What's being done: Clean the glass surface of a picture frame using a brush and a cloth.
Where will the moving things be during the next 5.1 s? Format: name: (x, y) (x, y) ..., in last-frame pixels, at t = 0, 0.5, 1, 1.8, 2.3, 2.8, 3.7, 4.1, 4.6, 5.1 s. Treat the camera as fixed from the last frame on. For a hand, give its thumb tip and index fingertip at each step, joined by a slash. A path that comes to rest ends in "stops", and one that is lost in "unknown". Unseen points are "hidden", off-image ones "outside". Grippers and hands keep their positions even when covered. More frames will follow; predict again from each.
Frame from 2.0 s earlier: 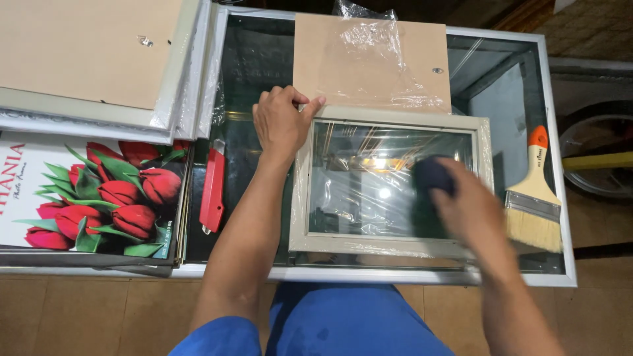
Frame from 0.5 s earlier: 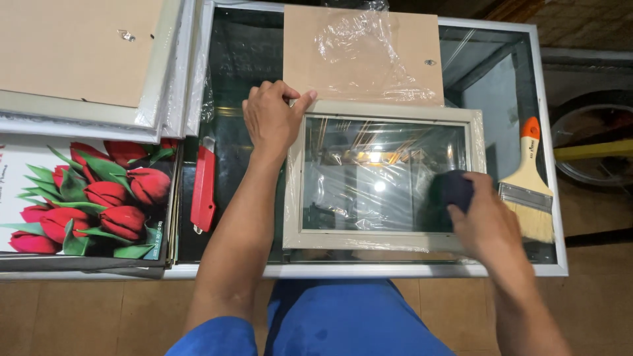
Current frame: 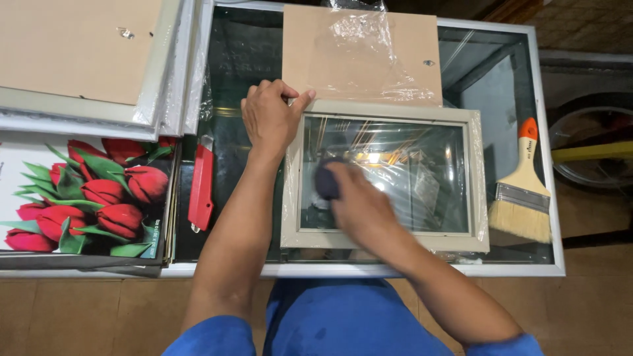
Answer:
dark navy cloth: (329, 179) (339, 162) (434, 151) (391, 149) (436, 157) (313, 165) (436, 153) (308, 133) (319, 171) (436, 142)
right hand: (339, 203)/(334, 168) (351, 185)/(350, 152) (424, 169)/(438, 144) (394, 167)/(402, 141) (434, 176)/(444, 148) (327, 187)/(323, 154) (429, 171)/(440, 142) (316, 156)/(316, 127) (327, 190)/(320, 163) (430, 157)/(438, 133)

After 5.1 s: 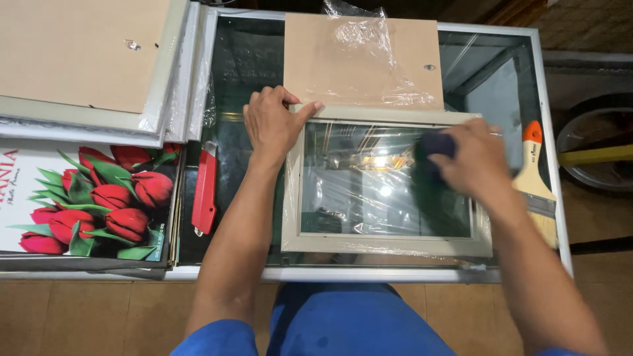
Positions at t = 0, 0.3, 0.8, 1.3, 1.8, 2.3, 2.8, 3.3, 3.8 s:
dark navy cloth: (438, 147) (453, 201) (314, 193) (387, 186) (447, 182) (327, 157) (350, 151) (420, 153) (440, 151)
right hand: (432, 162)/(440, 138) (467, 221)/(452, 192) (337, 212)/(315, 193) (394, 205)/(384, 177) (447, 201)/(439, 173) (341, 174)/(328, 148) (361, 166)/(354, 137) (421, 171)/(417, 141) (432, 169)/(435, 138)

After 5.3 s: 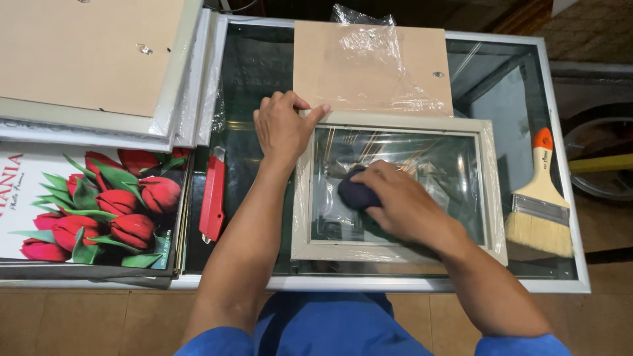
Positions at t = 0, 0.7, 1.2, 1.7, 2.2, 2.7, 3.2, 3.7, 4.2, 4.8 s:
dark navy cloth: (356, 190) (331, 186) (381, 148) (451, 152) (321, 147) (444, 154) (408, 148) (319, 151) (417, 158) (409, 191)
right hand: (374, 212)/(358, 178) (351, 210)/(334, 182) (377, 173)/(376, 142) (446, 170)/(450, 137) (332, 172)/(326, 139) (439, 177)/(439, 146) (413, 176)/(407, 143) (331, 180)/(321, 144) (420, 183)/(418, 151) (422, 222)/(407, 186)

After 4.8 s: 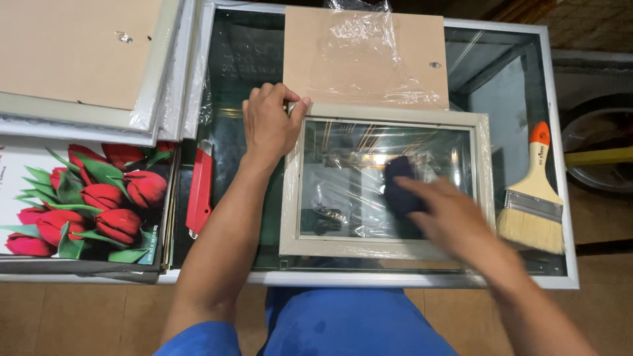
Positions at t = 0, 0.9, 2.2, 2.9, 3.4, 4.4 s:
dark navy cloth: (402, 187) (463, 181) (314, 206) (413, 154) (316, 143) (403, 215)
right hand: (414, 219)/(400, 182) (457, 208)/(460, 174) (336, 224)/(317, 203) (420, 167)/(412, 140) (334, 165)/(322, 143) (407, 224)/(384, 209)

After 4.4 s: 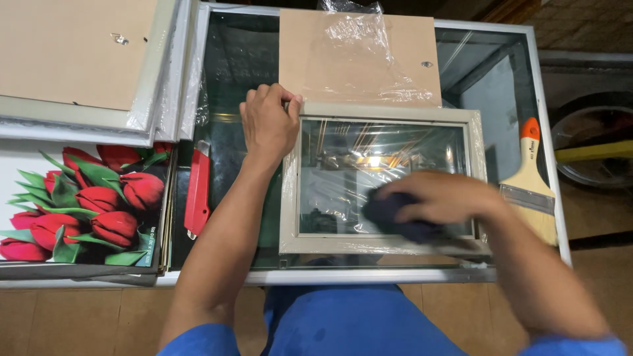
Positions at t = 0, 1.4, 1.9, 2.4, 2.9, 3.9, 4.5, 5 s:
dark navy cloth: (401, 214) (418, 166) (429, 161) (315, 130) (389, 158) (306, 143) (380, 139) (374, 134)
left hand: (298, 100)/(290, 104) (299, 101)/(290, 104) (302, 100)/(290, 105) (301, 101)/(290, 105) (302, 100)/(291, 105) (303, 100)/(293, 105) (305, 89)/(303, 86) (387, 165)/(364, 95)
right hand: (404, 223)/(381, 208) (425, 193)/(418, 162) (433, 183)/(426, 151) (324, 162)/(320, 135) (391, 172)/(393, 146) (323, 160)/(309, 136) (374, 144)/(388, 122) (388, 155)/(384, 133)

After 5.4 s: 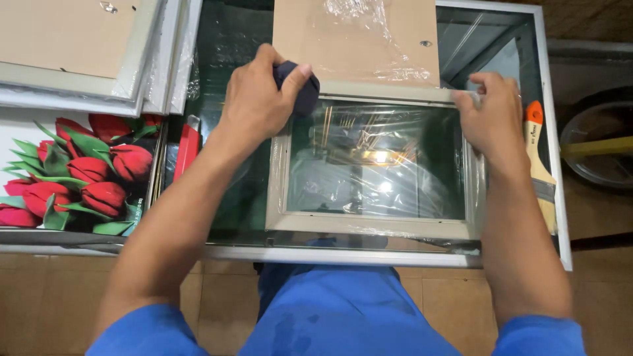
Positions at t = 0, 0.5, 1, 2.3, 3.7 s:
dark navy cloth: (300, 87) (317, 113) (331, 135) (451, 173) (395, 207)
left hand: (307, 73)/(281, 75) (411, 107)/(386, 93) (351, 119)/(313, 109) (450, 171)/(429, 159) (405, 210)/(388, 205)
right hand: (459, 97)/(471, 82) (471, 106)/(475, 94) (459, 111)/(468, 97) (452, 113)/(460, 99) (449, 111)/(459, 99)

